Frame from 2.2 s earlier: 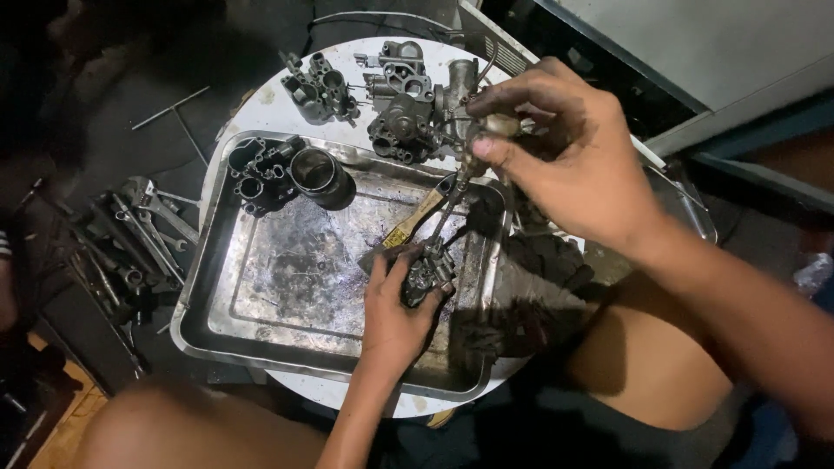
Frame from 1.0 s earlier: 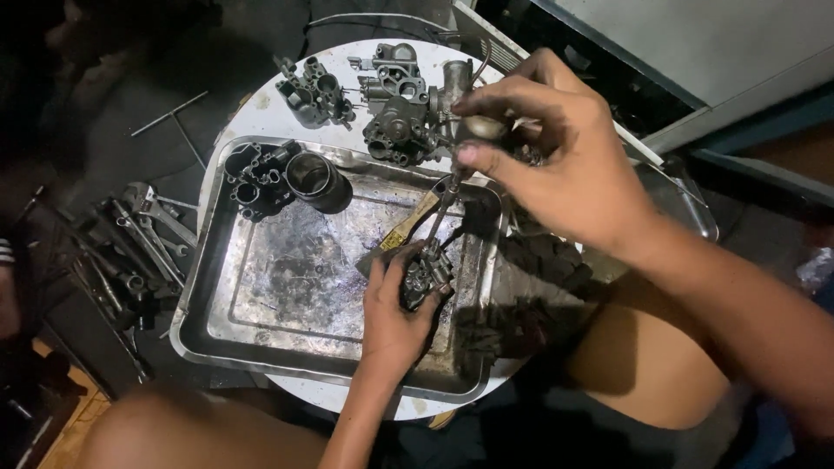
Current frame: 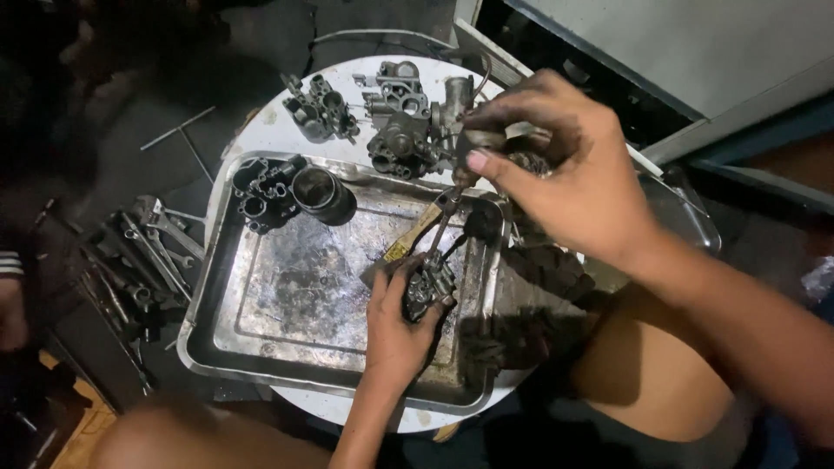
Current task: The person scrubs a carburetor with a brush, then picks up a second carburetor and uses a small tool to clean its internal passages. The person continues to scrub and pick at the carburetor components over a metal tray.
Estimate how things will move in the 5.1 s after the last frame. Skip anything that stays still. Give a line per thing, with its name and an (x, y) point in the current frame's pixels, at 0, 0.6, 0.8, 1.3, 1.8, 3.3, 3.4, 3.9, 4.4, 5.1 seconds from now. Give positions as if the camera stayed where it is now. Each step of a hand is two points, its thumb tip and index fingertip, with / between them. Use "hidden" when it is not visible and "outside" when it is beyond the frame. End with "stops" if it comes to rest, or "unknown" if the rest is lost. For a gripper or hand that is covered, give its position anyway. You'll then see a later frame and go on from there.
right hand: (469, 161)/(471, 125) (459, 180)/(459, 134) (491, 166)/(458, 122) (468, 174)/(464, 126) (462, 179)/(471, 135) (476, 166)/(473, 121) (468, 170)/(478, 128) (485, 165)/(475, 110) (482, 171)/(474, 113) (477, 164)/(468, 113)

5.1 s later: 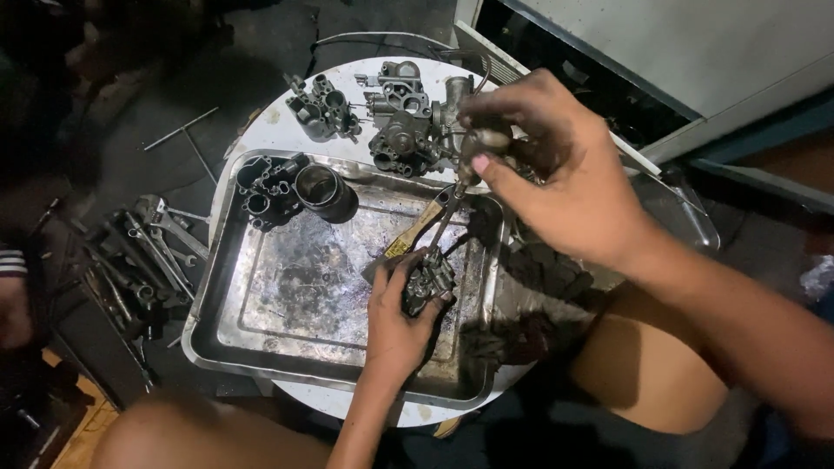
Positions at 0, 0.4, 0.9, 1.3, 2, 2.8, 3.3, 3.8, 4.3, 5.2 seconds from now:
screwdriver with yellowish-black handle: (464, 180) (464, 180) (465, 181) (461, 181) (467, 182) (455, 190) (520, 136) (515, 140) (530, 130) (533, 130)
left hand: (436, 301)/(421, 259) (434, 301)/(422, 257) (436, 299)/(422, 257) (437, 295)/(403, 249) (417, 263)/(429, 254) (414, 262)/(426, 252) (367, 257)/(431, 231) (410, 261)/(417, 244) (408, 260)/(422, 235) (422, 266)/(423, 241)
right hand: (476, 160)/(467, 111) (474, 152)/(482, 125) (470, 172)/(490, 120) (463, 162)/(470, 124) (455, 168)/(464, 128) (450, 185)/(464, 126) (536, 99)/(590, 39) (535, 115)/(571, 58) (551, 98)/(591, 47) (558, 100)/(603, 45)

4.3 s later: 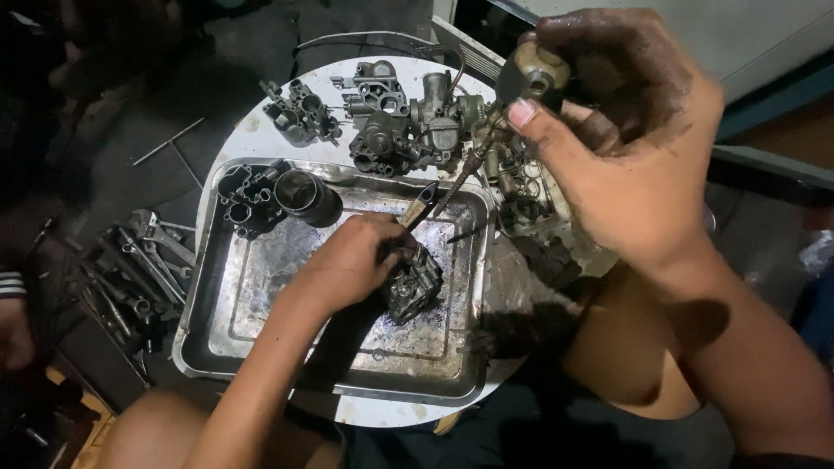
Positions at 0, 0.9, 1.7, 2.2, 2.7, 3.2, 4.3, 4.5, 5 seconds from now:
screwdriver with yellowish-black handle: (493, 128) (496, 128) (535, 99) (517, 135) (516, 160) (539, 156) (552, 155) (550, 153) (509, 178)
left hand: (395, 262)/(409, 236) (410, 267)/(410, 242) (300, 200)/(319, 192) (345, 271)/(351, 256) (363, 244)/(361, 226) (333, 263)/(357, 245) (335, 239)/(356, 217) (330, 247)/(349, 221) (357, 255)/(347, 244)
right hand: (512, 94)/(545, 41) (518, 95)/(557, 38) (577, 71)/outside (542, 113)/(589, 41) (524, 158)/(542, 102) (547, 159)/(564, 96) (557, 160)/(581, 98) (553, 158)/(578, 91) (518, 182)/(532, 128)

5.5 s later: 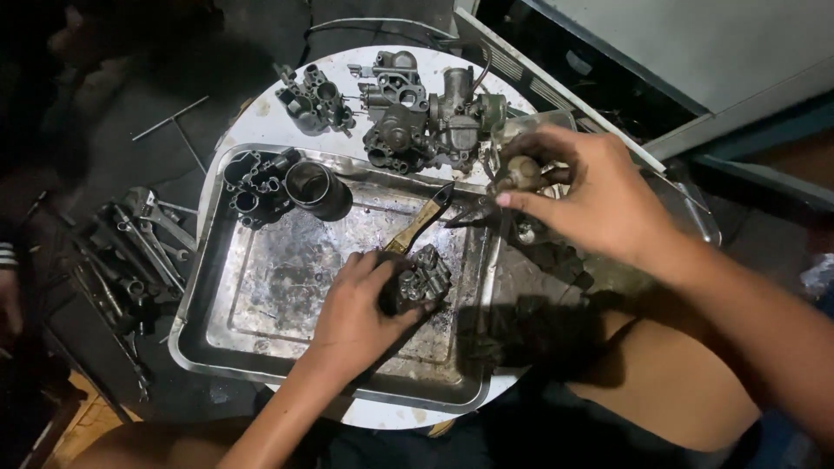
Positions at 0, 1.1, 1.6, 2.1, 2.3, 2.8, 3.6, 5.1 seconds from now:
screwdriver with yellowish-black handle: (495, 198) (469, 225) (468, 223) (465, 223) (466, 222) (459, 230) (447, 235) (442, 236)
left hand: (420, 312)/(407, 266) (402, 309)/(398, 283) (400, 309)/(400, 283) (400, 308)/(400, 282) (400, 308)/(400, 282) (400, 308)/(400, 281) (398, 306)/(399, 288) (405, 315)/(392, 284)
right hand: (501, 207)/(506, 152) (490, 229)/(497, 178) (488, 220)/(495, 169) (485, 224)/(488, 168) (487, 221)/(493, 167) (475, 238)/(477, 179) (446, 242)/(461, 185) (444, 255)/(434, 180)

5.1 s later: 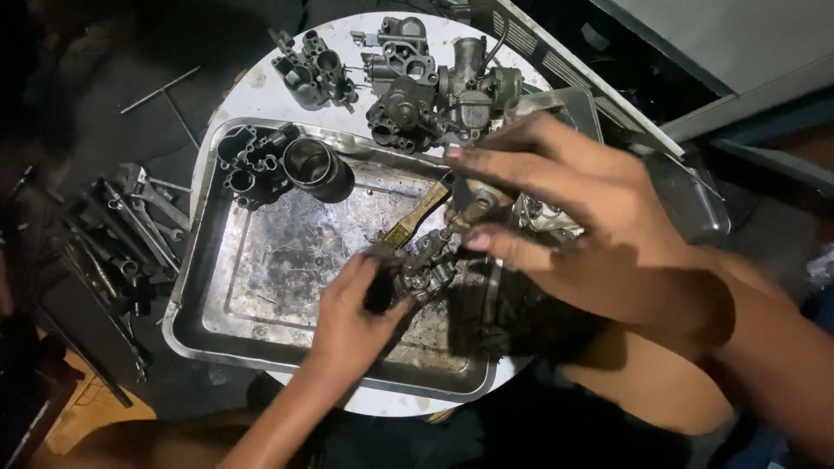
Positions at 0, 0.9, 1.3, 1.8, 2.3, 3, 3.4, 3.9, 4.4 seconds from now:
screwdriver with yellowish-black handle: (461, 221) (458, 213) (451, 204) (440, 205) (449, 219) (442, 216) (444, 205) (433, 212) (432, 211)
left hand: (411, 301)/(398, 269) (410, 298)/(403, 286) (407, 299)/(405, 285) (412, 301)/(407, 286) (409, 302)/(402, 293) (411, 302)/(402, 294) (401, 287)/(417, 252) (400, 273)/(418, 257) (399, 275)/(412, 262)
right hand: (461, 243)/(456, 158) (470, 221)/(453, 128) (447, 214)/(469, 137) (432, 212)/(426, 141) (475, 226)/(455, 147) (472, 210)/(437, 151) (462, 211)/(420, 133) (417, 250)/(428, 234) (429, 252)/(432, 250)

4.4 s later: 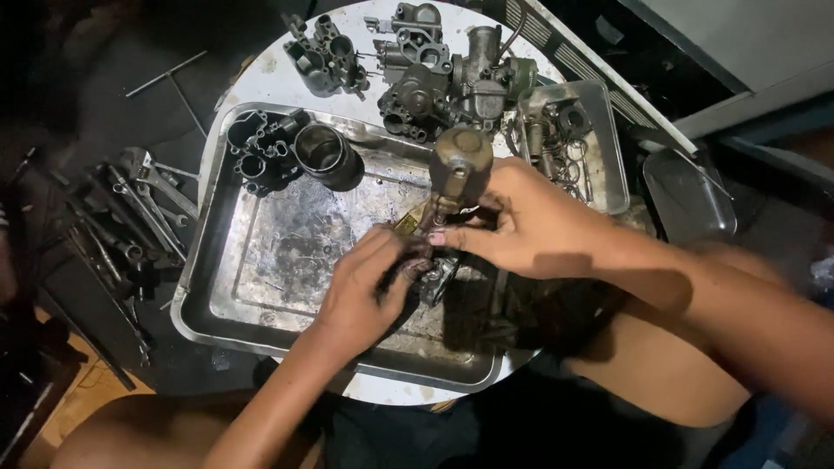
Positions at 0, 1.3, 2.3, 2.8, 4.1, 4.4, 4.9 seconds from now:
screwdriver with yellowish-black handle: (446, 202) (460, 214) (469, 227) (486, 259) (468, 309) (496, 272) (504, 247)
small grimy carburetor body: (431, 270) (424, 278) (424, 273) (418, 276) stops
left hand: (410, 265)/(423, 253) (420, 309)/(421, 256) (432, 309)/(412, 265) (411, 312)/(412, 262) (407, 318)/(415, 272) (407, 330)/(408, 279) (411, 326)/(411, 278)
right hand: (442, 242)/(445, 241) (434, 240)/(453, 245) (432, 244)/(468, 264) (447, 265)/(470, 277) (494, 314)/(467, 294) (462, 281)/(485, 268) (469, 269)/(495, 278)

